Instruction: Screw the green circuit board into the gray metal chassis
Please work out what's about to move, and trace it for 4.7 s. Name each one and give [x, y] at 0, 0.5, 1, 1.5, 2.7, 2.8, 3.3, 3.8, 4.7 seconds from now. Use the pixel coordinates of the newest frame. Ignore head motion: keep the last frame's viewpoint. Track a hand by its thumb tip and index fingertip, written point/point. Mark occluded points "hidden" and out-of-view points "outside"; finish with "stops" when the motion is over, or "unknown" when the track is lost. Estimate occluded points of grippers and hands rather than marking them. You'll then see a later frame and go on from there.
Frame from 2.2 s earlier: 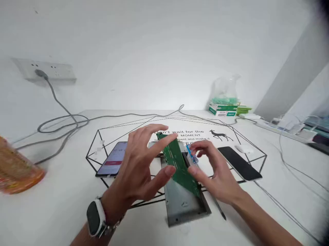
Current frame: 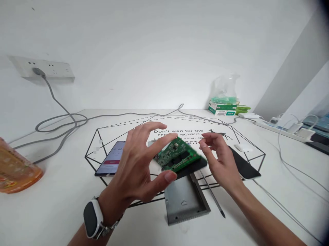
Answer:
green circuit board: [179, 158] [175, 185] [168, 182] [170, 185] [176, 176] [177, 176] [178, 175] [176, 176] [178, 173]
left hand: [179, 172]/[177, 138] [178, 160]/[180, 139] [156, 152]/[149, 158] [159, 152]/[153, 158] [141, 201]/[135, 202] [142, 192]/[136, 195] [145, 161]/[137, 170] [149, 169]/[151, 165] [144, 163]/[142, 169]
right hand: [201, 144]/[202, 138] [179, 170]/[175, 163] [165, 217]/[167, 171] [166, 214]/[168, 162] [183, 172]/[175, 158] [182, 172]/[176, 159] [183, 171]/[176, 157] [184, 170]/[177, 158] [188, 165]/[181, 154]

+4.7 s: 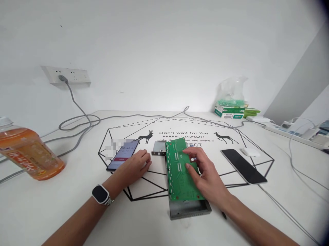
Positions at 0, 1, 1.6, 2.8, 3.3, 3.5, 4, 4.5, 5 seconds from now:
green circuit board: [181, 171] [179, 163] [183, 162] [179, 160] [170, 167] [176, 172] [179, 163] [182, 181] [181, 186]
left hand: [150, 161]/[148, 166] [175, 149]/[174, 145] [174, 145]/[178, 153] [172, 147]/[175, 147] unknown
right hand: [190, 164]/[185, 154] [190, 180]/[182, 152] [191, 171]/[186, 148] [185, 167]/[185, 147] [168, 191]/[173, 154] [174, 184]/[179, 153] [191, 153]/[189, 153] [189, 164]/[188, 151] [189, 172]/[185, 158]

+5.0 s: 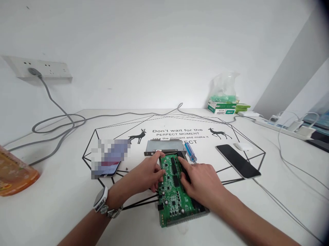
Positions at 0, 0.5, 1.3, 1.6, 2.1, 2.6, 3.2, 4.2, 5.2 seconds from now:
blue-handled screwdriver: [199, 171] [199, 171] [199, 171] [200, 171] [197, 150] [209, 146] [207, 144] [167, 129] [161, 130]
left hand: [170, 170]/[167, 159] [169, 178]/[168, 179] [137, 169]/[135, 169] [139, 167]/[139, 168] [171, 170]/[172, 165] [172, 169]/[170, 164] [171, 168]/[172, 165] [167, 155]/[168, 157] [168, 151]/[167, 154]
right hand: [185, 172]/[180, 158] [191, 180]/[182, 171] [201, 171]/[207, 174] [199, 169]/[203, 173] [191, 152]/[191, 156] [194, 149]/[195, 152] [193, 150]/[192, 153] [165, 138]/[168, 144] [159, 140]/[167, 145]

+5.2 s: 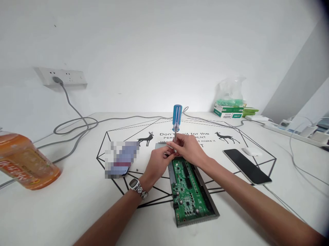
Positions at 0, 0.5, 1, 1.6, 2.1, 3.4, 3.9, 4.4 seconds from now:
left hand: [177, 153]/[176, 157] [178, 153]/[177, 151] [177, 151]/[178, 153] [180, 151]/[176, 151] [176, 151]/[180, 153] stops
right hand: [169, 143]/[176, 148] [173, 143]/[173, 147] [170, 143]/[174, 144] [170, 142]/[175, 145] [173, 142]/[169, 141] [175, 134]/[171, 134] [174, 132]/[186, 137] [174, 132]/[185, 139]

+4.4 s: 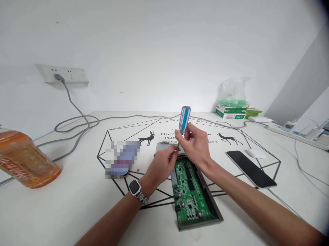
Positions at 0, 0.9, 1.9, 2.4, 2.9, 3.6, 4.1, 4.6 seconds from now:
green circuit board: [191, 191] [191, 191] [183, 199] stops
gray metal chassis: [194, 192] [194, 192] [185, 199] stops
blue-handled screwdriver: [181, 135] [176, 136] [206, 145] [206, 151] [214, 150] [215, 152] [214, 152] [210, 142]
left hand: [178, 152]/[182, 154] [172, 156]/[174, 164] [164, 161]/[168, 164] [143, 178]/[146, 179] [168, 171]/[170, 171] [172, 173]/[174, 172] [172, 172]/[172, 173] [177, 168]/[176, 171]
right hand: [177, 132]/[188, 139] [175, 136]/[177, 137] [209, 141]/[206, 144] [203, 149]/[204, 147] [211, 146]/[214, 147] [208, 152]/[210, 151] [209, 150]/[211, 150] [204, 140]/[206, 140]

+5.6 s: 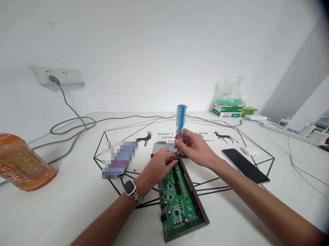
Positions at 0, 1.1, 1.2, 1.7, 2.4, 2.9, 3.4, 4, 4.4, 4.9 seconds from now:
blue-handled screwdriver: [179, 136] [183, 134] [182, 135] [180, 135] [180, 136] [182, 135] [177, 136] [179, 137] [177, 137] [170, 132]
left hand: [177, 160]/[176, 163] [181, 155]/[185, 158] [181, 156]/[184, 156] [181, 153]/[183, 155] [183, 153]/[182, 152] [181, 156]/[185, 156] [180, 154]/[181, 157] [181, 156]/[181, 157] [180, 155]/[181, 157] [175, 154]/[176, 156]
right hand: [176, 141]/[177, 141] [180, 146]/[174, 148] [179, 146]/[177, 151] [175, 148]/[179, 150] [174, 146]/[182, 151] [177, 146]/[179, 151] [184, 158]/[191, 159] [198, 205]/[208, 216] [198, 207]/[212, 220] [197, 203]/[213, 211]

